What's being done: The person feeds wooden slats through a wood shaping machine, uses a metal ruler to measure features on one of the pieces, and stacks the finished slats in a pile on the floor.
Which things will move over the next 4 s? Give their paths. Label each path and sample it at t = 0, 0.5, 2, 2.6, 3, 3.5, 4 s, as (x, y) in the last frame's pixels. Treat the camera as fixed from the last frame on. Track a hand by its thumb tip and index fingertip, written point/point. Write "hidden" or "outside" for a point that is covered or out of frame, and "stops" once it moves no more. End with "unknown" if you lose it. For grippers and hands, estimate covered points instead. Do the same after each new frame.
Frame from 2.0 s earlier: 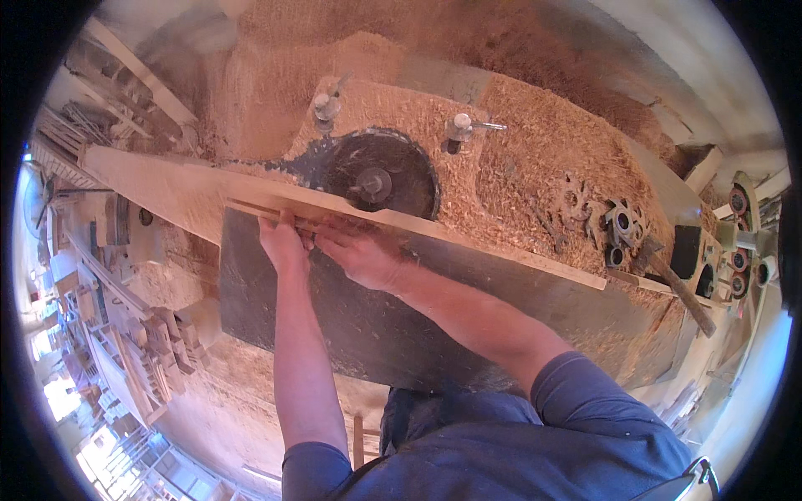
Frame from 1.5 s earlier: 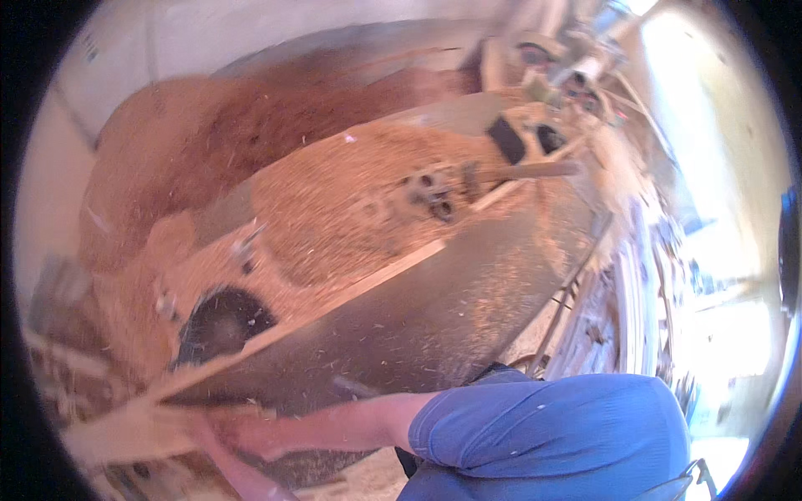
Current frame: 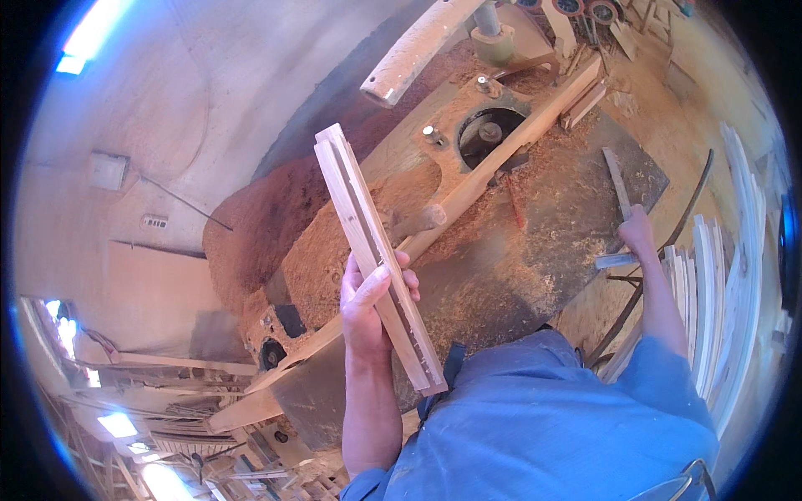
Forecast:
short grooved wooden slat: (380, 261) (402, 268) (386, 304) (372, 306) (360, 307) (354, 308) (354, 312)
metal try square ruler: (624, 207) (452, 195) (392, 258) (373, 272) (360, 279) (353, 284) (353, 287)
left hand: (385, 271)/(383, 245) (404, 263)/(404, 251) (366, 282)/(388, 288) (347, 296)/(378, 294) (340, 303)/(362, 295) (336, 309)/(355, 297) (333, 311)/(357, 300)
right hand: (627, 225)/(630, 211) (495, 227)/(482, 194) (419, 263)/(392, 248) (408, 277)/(382, 266) (398, 282)/(368, 267) (393, 288)/(360, 273) (391, 291)/(360, 276)

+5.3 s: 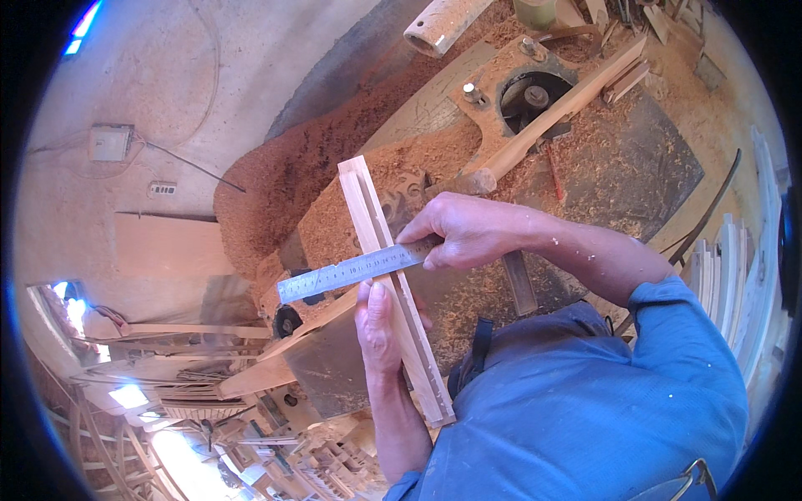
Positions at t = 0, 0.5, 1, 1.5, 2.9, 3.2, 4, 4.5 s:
short grooved wooden slat: (395, 293) (395, 295) (395, 294) (395, 294) (399, 299) (399, 303) (372, 338) (384, 367)
metal try square ruler: (393, 258) (393, 260) (392, 258) (393, 256) (394, 259) (393, 263) (634, 181) (623, 161)
left hand: (375, 286)/(395, 276) (374, 286)/(398, 281) (375, 285)/(396, 277) (374, 282)/(395, 276) (377, 283)/(401, 282) (376, 287)/(400, 286) (329, 331)/(349, 305) (341, 377)/(355, 353)
right hand: (435, 267)/(403, 251) (435, 268)/(406, 253) (436, 265)/(404, 251) (432, 264)/(409, 253) (434, 269)/(402, 256) (435, 272)/(402, 260) (625, 188)/(622, 176) (593, 195)/(593, 173)

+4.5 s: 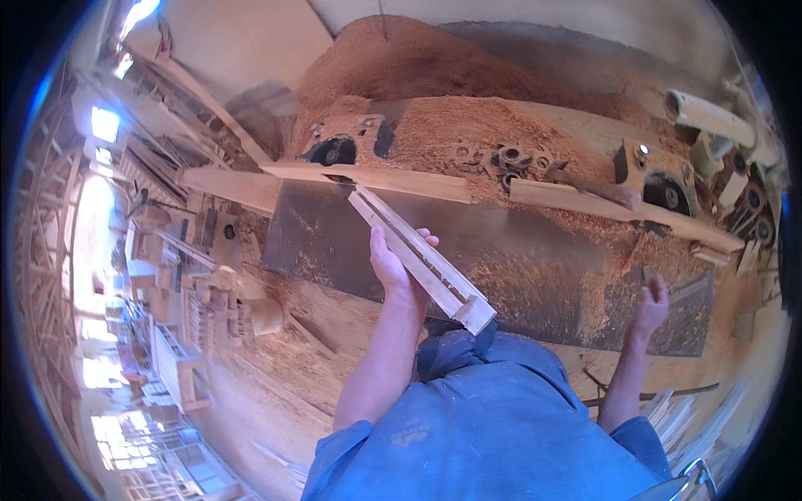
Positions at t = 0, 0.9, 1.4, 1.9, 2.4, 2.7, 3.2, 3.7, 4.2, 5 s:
short grooved wooden slat: (417, 257) (273, 331) (244, 363) (192, 326) hidden hidden hidden hidden hidden hidden
short grooved wooden slat: hidden hidden hidden hidden hidden (454, 451) (454, 451) (457, 442) (413, 407) (446, 311)
left hand: (372, 231)/(403, 223) (270, 328)/(278, 327) (250, 359)/(254, 358) (236, 357)/(244, 362) (252, 370)/(258, 374) (276, 383)/(284, 389) (338, 389)/(355, 390) (329, 347)/(347, 336) (363, 407)/(385, 403) (399, 325)/(420, 293)
right hand: (642, 288)/(653, 275) (302, 328)/(295, 313) (259, 344)/(244, 340) (198, 311)/(195, 310) (249, 332)/(251, 337) (269, 335)/(273, 342) (333, 435)/(344, 445) (416, 457)/(429, 463) (366, 423)/(382, 414) (405, 318)/(427, 306)

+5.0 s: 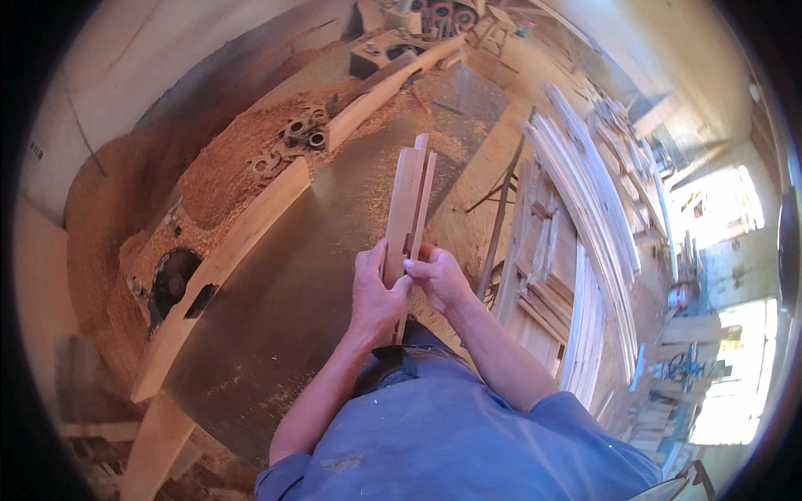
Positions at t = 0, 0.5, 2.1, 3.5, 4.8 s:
short grooved wooden slat: (406, 235) (352, 202) (278, 269) (259, 274) (217, 328)
left hand: (408, 279)/(385, 242) (358, 280)/(333, 273) (282, 287)/(283, 293) (240, 289)/(241, 289) (202, 339)/(202, 338)
right hand: (406, 264)/(397, 246) (362, 210)/(346, 201) (328, 229)/(303, 234) (298, 244)/(286, 252) (254, 297)/(239, 307)

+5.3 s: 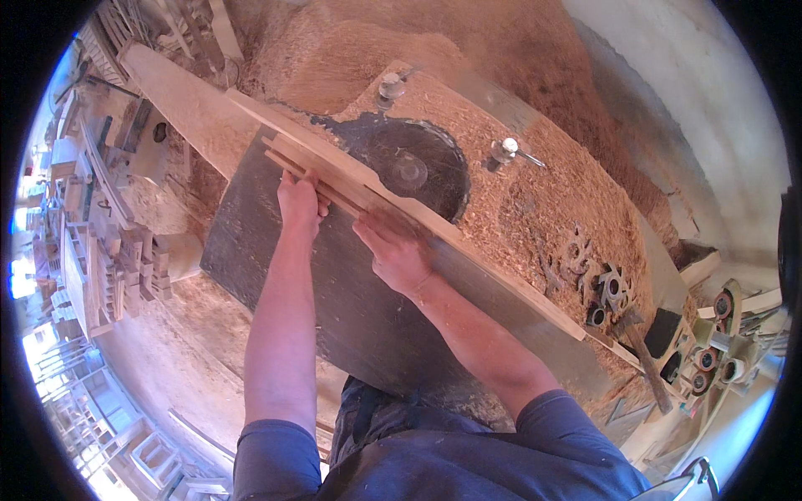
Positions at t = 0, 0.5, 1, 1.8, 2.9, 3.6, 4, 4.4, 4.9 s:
short grooved wooden slat: (332, 190) (312, 170) (264, 196) (210, 321) (99, 298) (105, 277) hidden hidden hidden
left hand: (313, 170)/(312, 169) (290, 150)/(282, 151) (286, 199)/(241, 187) (219, 340)/(205, 319) (262, 403)/(266, 407) (222, 400)/(232, 406) (226, 401)/(239, 406) (266, 399)/(281, 404) (344, 364)/(366, 360)
right hand: (378, 242)/(360, 226) (347, 213)/(325, 196) (297, 270)/(276, 258) (242, 371)/(234, 330) (110, 283)/(99, 281) (111, 286)/(107, 282) (114, 282)/(110, 281) (192, 352)/(193, 359) (292, 464)/(304, 471)

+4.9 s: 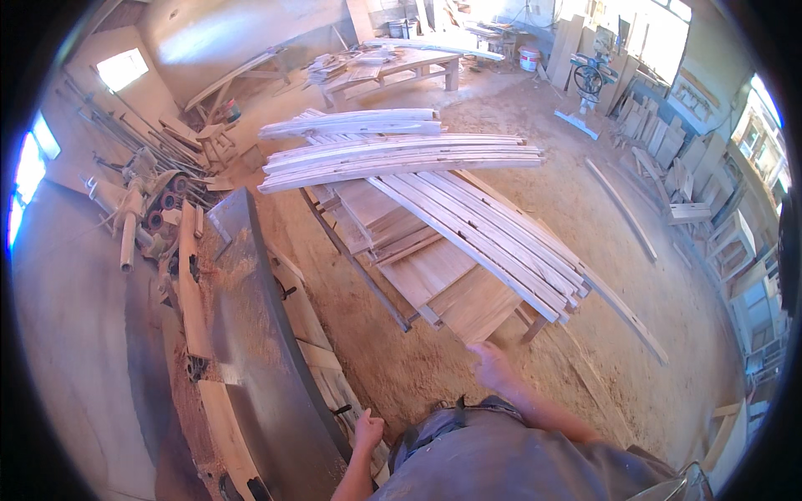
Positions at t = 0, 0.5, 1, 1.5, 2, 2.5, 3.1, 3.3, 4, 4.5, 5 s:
long grooved wooden slat with mortises: (401, 167) (401, 167) (401, 167) (401, 167) (401, 167) (394, 185) (373, 189) (365, 189) (327, 195) (273, 274) (276, 324)
left hand: (380, 420)/(370, 408) (377, 412)/(378, 411) (360, 391)/(349, 384) (318, 356)/(310, 349) (297, 332)/(290, 332) (283, 248)/(279, 250) (270, 212)/(281, 216) (265, 212)/(276, 219) (204, 313)/(215, 298) (242, 430)/(230, 436) (355, 495)/(347, 486)
right hand: (475, 364)/(471, 348) (452, 342)/(445, 333) (420, 307)/(414, 299) (382, 248)/(381, 245) (362, 178)/(363, 188) (360, 183)/(361, 185) (343, 203)/(342, 201) (344, 202)/(342, 200) (358, 180)/(351, 170) (290, 217)/(281, 217) (251, 292)/(242, 302)

